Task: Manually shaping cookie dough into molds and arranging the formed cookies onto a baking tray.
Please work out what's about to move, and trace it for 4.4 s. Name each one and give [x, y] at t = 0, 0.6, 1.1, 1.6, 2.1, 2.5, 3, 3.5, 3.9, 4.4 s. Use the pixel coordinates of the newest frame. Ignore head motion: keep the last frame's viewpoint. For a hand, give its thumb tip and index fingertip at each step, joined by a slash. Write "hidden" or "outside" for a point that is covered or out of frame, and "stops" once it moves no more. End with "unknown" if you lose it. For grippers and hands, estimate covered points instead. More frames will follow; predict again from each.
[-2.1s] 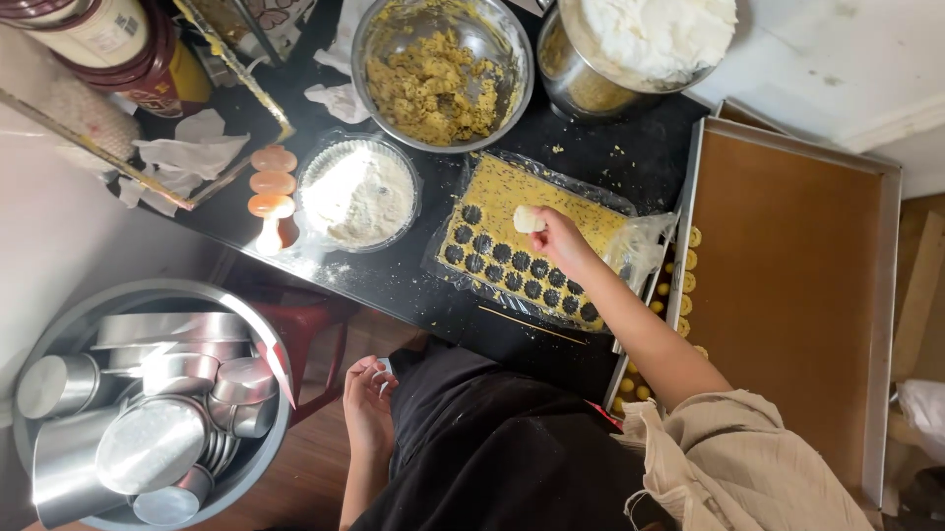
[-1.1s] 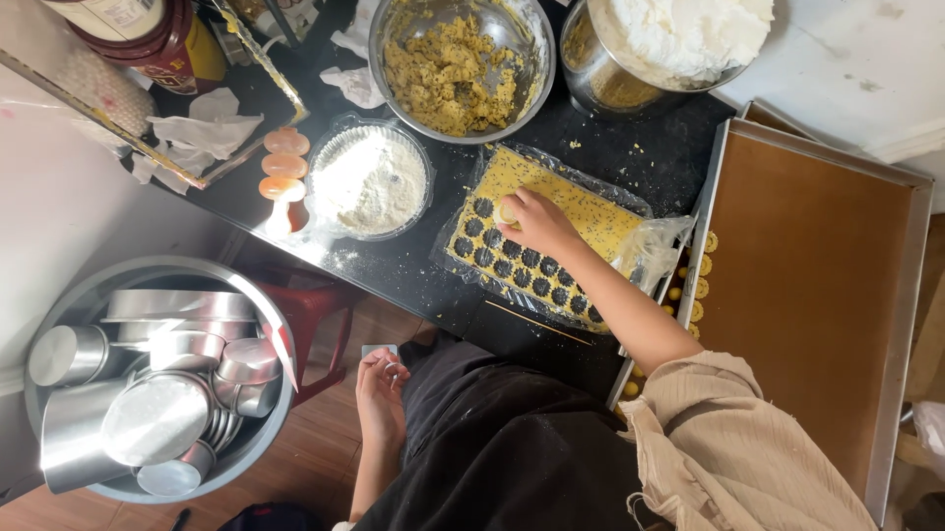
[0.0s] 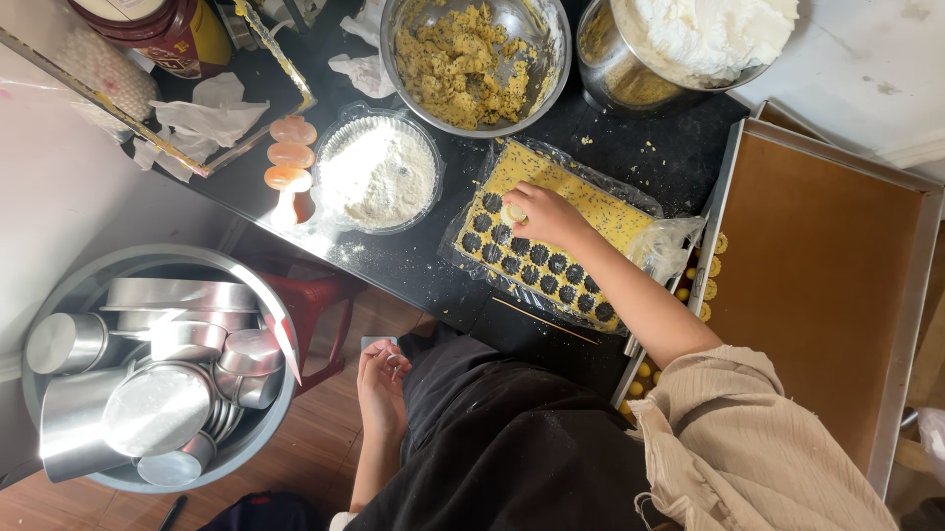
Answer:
white plastic cookie mold: [514, 212] [509, 215] [505, 214] [507, 215] [499, 213] [580, 295] [630, 345] [679, 345] [724, 344] [689, 324]
round yellow seeded cookie: hidden hidden hidden hidden hidden [581, 297] [631, 344] [689, 337] [744, 347] [716, 329]
left hand: [382, 351]/[385, 345] [447, 306]/[440, 291] [516, 223]/[499, 199] [515, 221]/[501, 198] [511, 221]/[492, 203] [554, 269]/[582, 276] [614, 317]/[639, 339] [663, 319]/[696, 342] [705, 331]/[711, 336] [677, 338]/[667, 326]
right hand: [515, 228]/[506, 204] [515, 230]/[502, 210] [506, 214]/[512, 206] [509, 219]/[516, 208] [517, 216]/[525, 208] [572, 318]/[599, 264] [613, 360]/[660, 325] [659, 366]/[689, 327] [725, 384]/[769, 314] [709, 350]/[737, 318]

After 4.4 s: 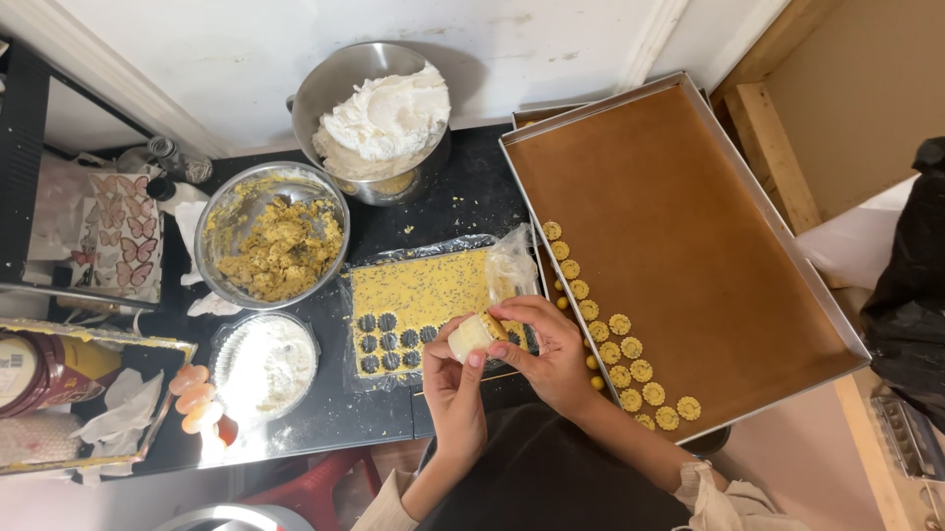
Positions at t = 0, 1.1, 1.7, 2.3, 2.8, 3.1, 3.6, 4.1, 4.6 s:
white plastic cookie mold: [471, 339] [471, 359] [472, 368] [476, 369] [472, 362] [474, 365] [430, 367] [416, 368] [420, 369]
round yellow seeded cookie: [493, 327] [489, 334] [482, 343] [482, 344] [479, 339] [476, 336] [539, 306] [618, 310] [621, 307]
left hand: [475, 353]/[465, 349] [494, 371]/[473, 380] [463, 378]/[455, 397] [462, 402]/[472, 394] [454, 397]/[482, 380] [454, 398]/[488, 380] [430, 388]/[420, 401] [415, 394]/[415, 391] [423, 393]/[419, 393]
right hand: [492, 349]/[496, 311] [497, 354]/[489, 320] [495, 355]/[487, 334] [492, 356]/[479, 337] [485, 346]/[475, 331] [482, 333]/[471, 332] [554, 305]/[542, 295] [616, 308]/[619, 297] [621, 302]/[621, 292]

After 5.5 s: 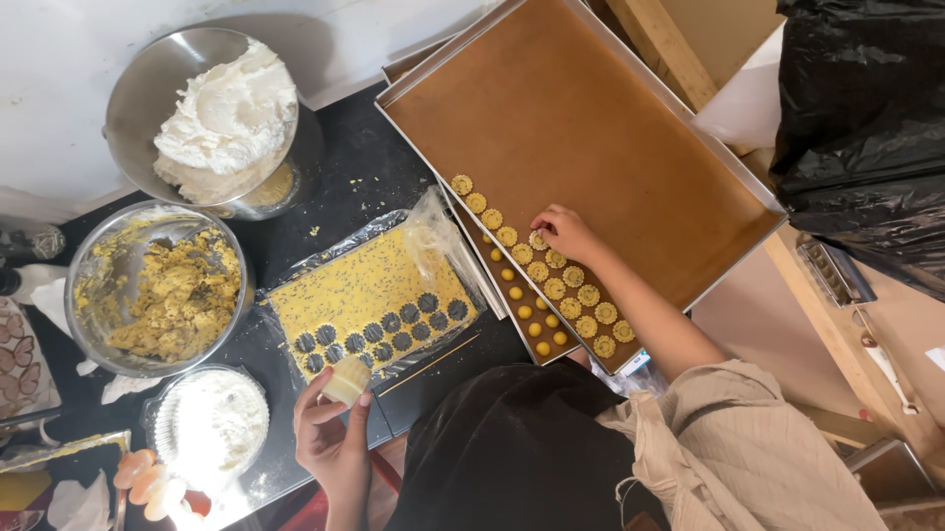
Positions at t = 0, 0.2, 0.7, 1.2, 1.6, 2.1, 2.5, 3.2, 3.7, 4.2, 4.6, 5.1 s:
white plastic cookie mold: [345, 381] [336, 387] [350, 375] [386, 368] [391, 312] [329, 338] [329, 340] [325, 343] [329, 342] [328, 346] stops
left hand: [364, 398]/[346, 406] [354, 402]/[335, 413] [337, 396]/[327, 376] [351, 383]/[386, 345] [358, 394]/[365, 380] [333, 436]/[337, 426] [324, 442]/[328, 434] [320, 444]/[323, 437] [320, 438]/[323, 431] [319, 395]/[306, 390] [345, 351]/[316, 345] [338, 348]/[313, 344]
right hand: [537, 232]/[533, 228] [538, 232]/[534, 228] [504, 239]/[502, 220] [403, 378]/[378, 349] [392, 329]/[381, 304] [342, 348]/[319, 338] [342, 351]/[318, 339] [340, 352]/[315, 345] [342, 348]/[318, 339] [346, 352]/[318, 342] [337, 352]/[327, 344] [332, 351]/[329, 337]

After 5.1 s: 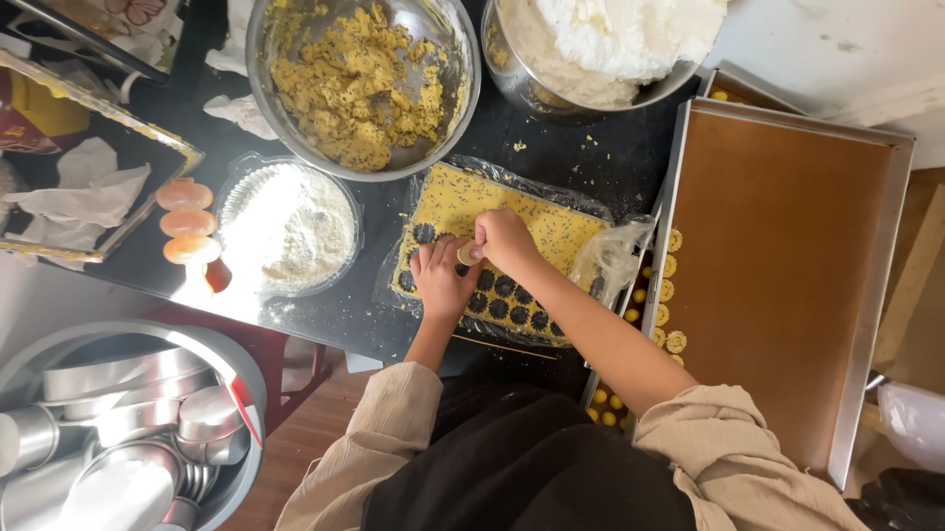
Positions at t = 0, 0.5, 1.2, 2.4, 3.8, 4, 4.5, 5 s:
white plastic cookie mold: [470, 252] [462, 240] [576, 388] [604, 419] [604, 455] [610, 470] stops
round yellow seeded cookie: hidden hidden [576, 386] [629, 415] [635, 434] [641, 451] [641, 450] [638, 441]
left hand: [480, 259]/[467, 238] [469, 243]/[454, 235] [546, 347]/[588, 357] [576, 422]/[601, 393] [605, 460]/[583, 462] [614, 466]/[596, 479] [595, 449]/[587, 476] [563, 438]/[563, 478]
right hand: [472, 256]/[482, 244] [511, 277]/[520, 261] [561, 415]/[597, 368] [621, 496]/[701, 426] [654, 499]/[671, 430] [652, 511]/[668, 450] outside/[676, 459] [681, 499]/[666, 444]

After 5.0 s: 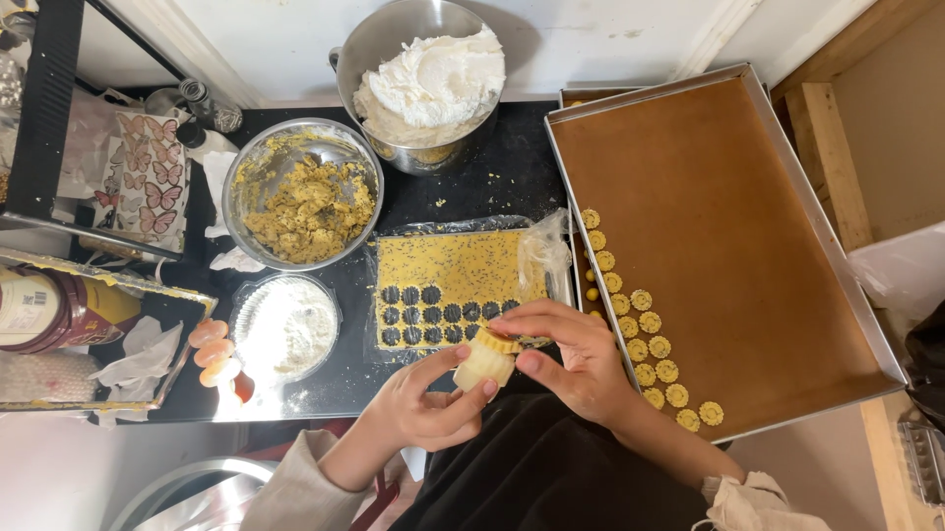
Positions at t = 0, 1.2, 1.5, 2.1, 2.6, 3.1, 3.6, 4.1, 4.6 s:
white plastic cookie mold: [484, 366] [499, 383] [502, 379] [412, 376] [418, 365] [432, 365] [442, 348] [494, 367] [487, 380]
round yellow seeded cookie: [498, 341] [502, 357] [505, 346] [626, 255] [646, 276] [642, 277] [643, 274] [630, 283] [630, 283]
left hand: [460, 368]/[469, 399] [468, 412]/[515, 404] [460, 410]/[507, 397] [415, 404]/[415, 404] [424, 399]/[419, 396] [433, 398]/[431, 394] [451, 369]/[433, 372] [472, 362]/[498, 334] [478, 378]/[499, 358]
right hand: [517, 358]/[502, 328] [516, 367]/[503, 352] [522, 351]/[501, 344] [625, 259]/[625, 251] [642, 277]/[646, 268] [641, 275]/[645, 266] [641, 269]/[647, 263] [501, 391]/[492, 341] [493, 389]/[481, 358]

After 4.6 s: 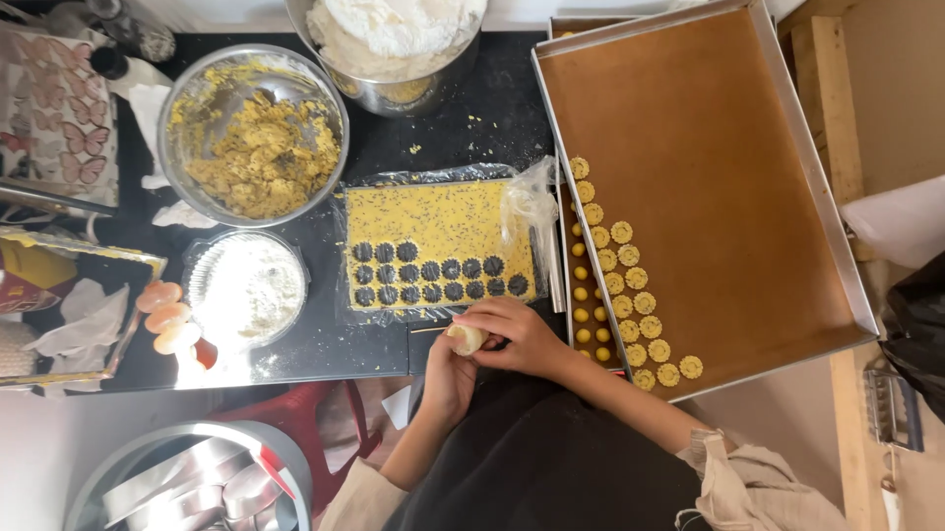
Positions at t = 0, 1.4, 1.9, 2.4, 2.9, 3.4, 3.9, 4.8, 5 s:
white plastic cookie mold: [467, 338] [511, 265] [512, 264] [514, 264] [511, 265] [509, 269] [509, 273] [503, 255] [525, 288]
left hand: [457, 336]/[479, 314] [433, 319]/[444, 309] [431, 318]/[444, 308] [430, 319]/[442, 307] [433, 319]/[444, 309] [493, 296]/[490, 272] [511, 284]/[504, 261] [487, 246]/[504, 258] [501, 265]/[533, 271]
right hand: [473, 348]/[461, 317] [507, 279]/[509, 254] [519, 280]/[500, 256] [519, 281]/[504, 258] [519, 276]/[504, 257] [517, 285]/[502, 254] [511, 273]/[514, 264] [519, 288]/[529, 241] [522, 305]/[535, 259]

